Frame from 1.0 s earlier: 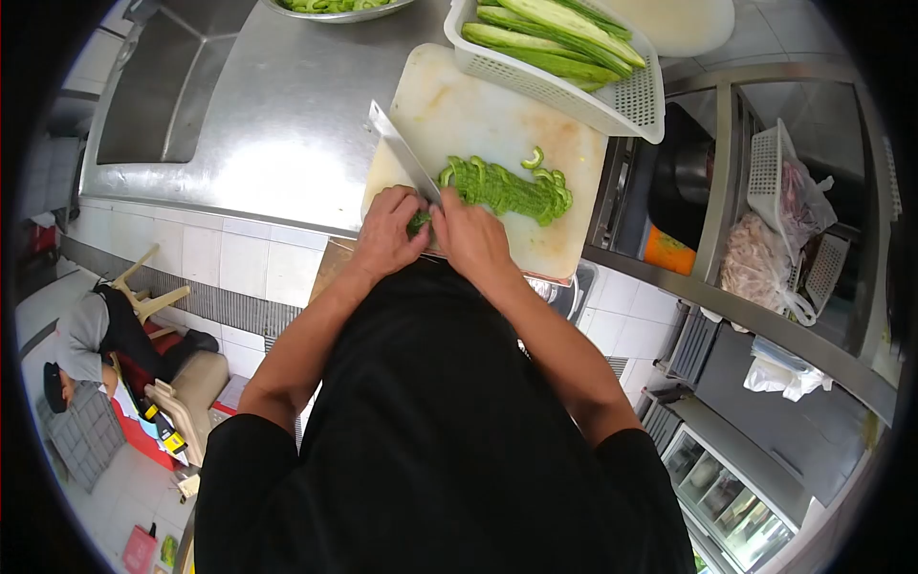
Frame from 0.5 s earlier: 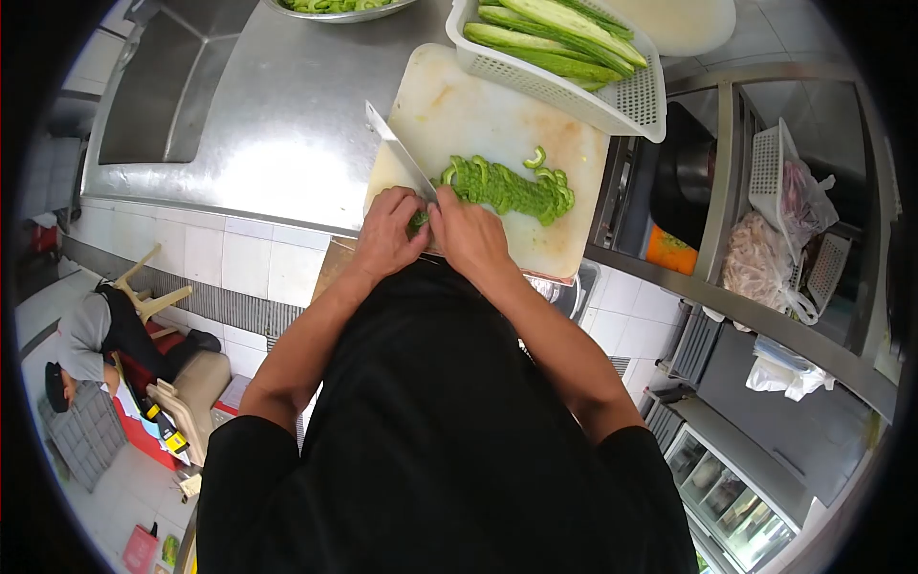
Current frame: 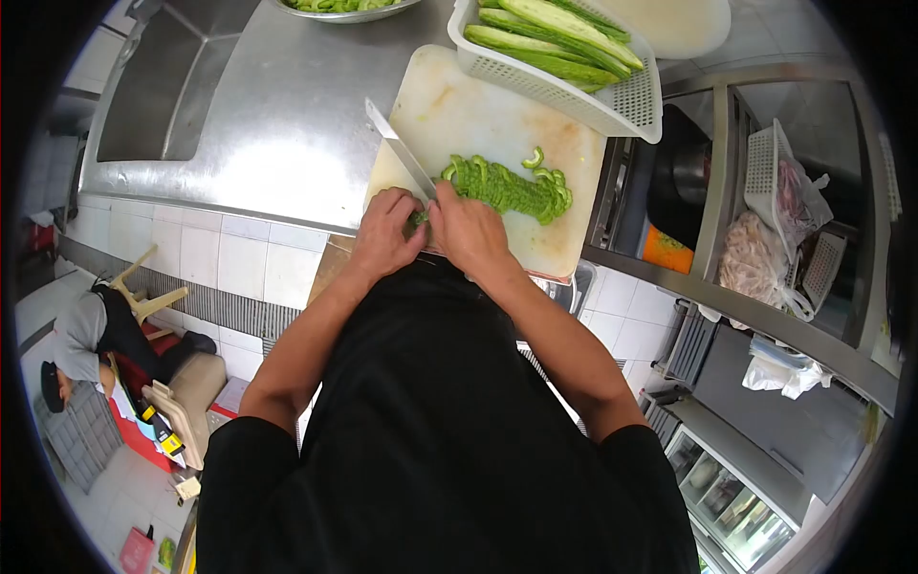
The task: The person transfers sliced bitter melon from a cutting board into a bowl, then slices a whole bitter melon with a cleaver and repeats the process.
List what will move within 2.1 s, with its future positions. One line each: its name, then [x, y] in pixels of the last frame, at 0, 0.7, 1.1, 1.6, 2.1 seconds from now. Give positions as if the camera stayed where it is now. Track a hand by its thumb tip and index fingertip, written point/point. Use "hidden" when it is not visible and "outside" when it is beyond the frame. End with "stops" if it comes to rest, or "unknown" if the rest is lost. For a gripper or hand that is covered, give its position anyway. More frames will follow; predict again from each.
steel cleaver: [404, 155] [427, 198] [415, 163] [398, 172] [572, 197]
left hand: [419, 221]/[417, 204] [417, 222]/[414, 208] [412, 224]/[412, 210] [419, 223]/[413, 208] [487, 221]/[491, 156]
right hand: [435, 206]/[448, 200] [456, 248]/[470, 243] [444, 215]/[459, 215] [426, 219]/[439, 214] [566, 248]/[571, 251]

